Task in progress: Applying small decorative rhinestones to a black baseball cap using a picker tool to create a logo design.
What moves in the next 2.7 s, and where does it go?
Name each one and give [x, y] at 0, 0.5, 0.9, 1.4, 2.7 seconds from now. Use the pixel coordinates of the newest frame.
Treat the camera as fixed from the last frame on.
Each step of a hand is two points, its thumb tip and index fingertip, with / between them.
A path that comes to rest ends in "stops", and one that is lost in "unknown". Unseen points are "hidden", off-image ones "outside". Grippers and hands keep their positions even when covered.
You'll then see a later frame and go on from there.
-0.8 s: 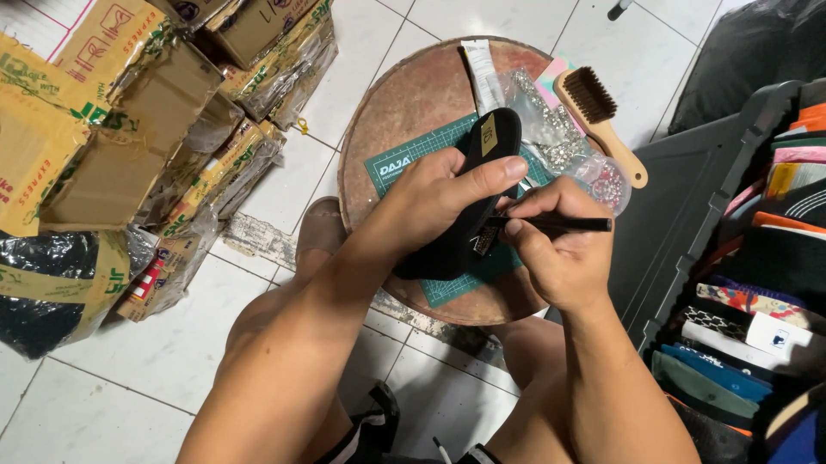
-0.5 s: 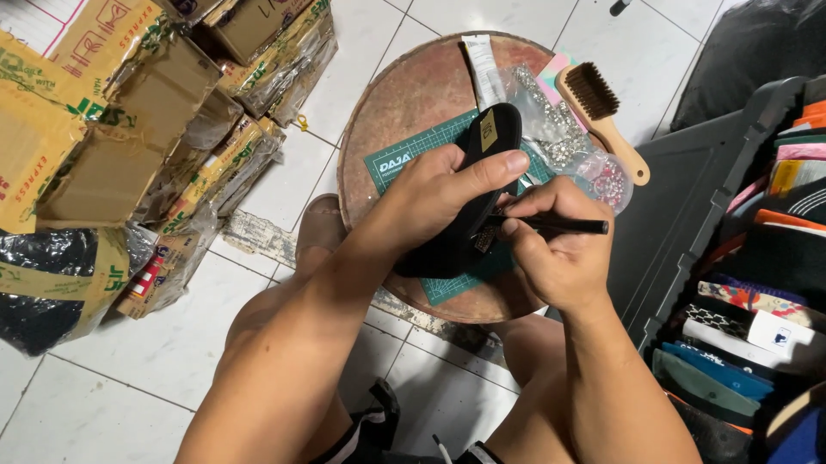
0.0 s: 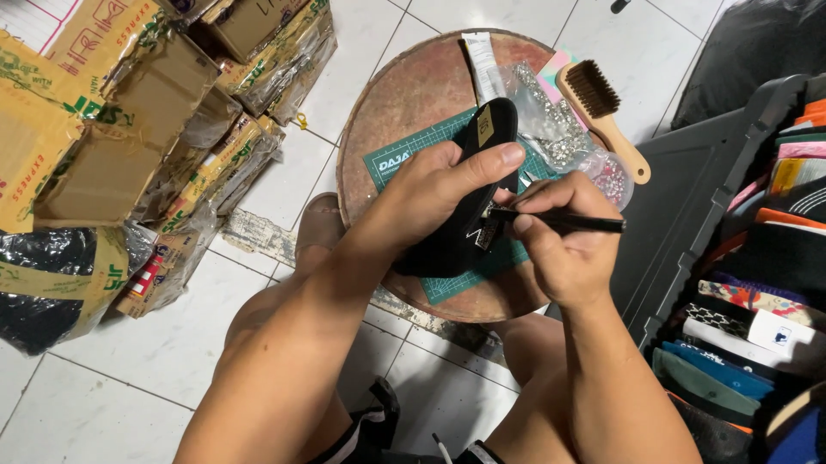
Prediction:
black rhinestone picker pen: [563, 220] [551, 229] [542, 236] [552, 217] [546, 229]
left hand: [537, 155]/[505, 194] [534, 153]/[501, 193] [536, 157]/[501, 197] [527, 154]/[496, 194] [514, 151]/[496, 199]
right hand: [516, 218]/[523, 211] [506, 226]/[513, 220] [499, 228]/[505, 224] [512, 216]/[518, 211] [508, 221]/[508, 221]

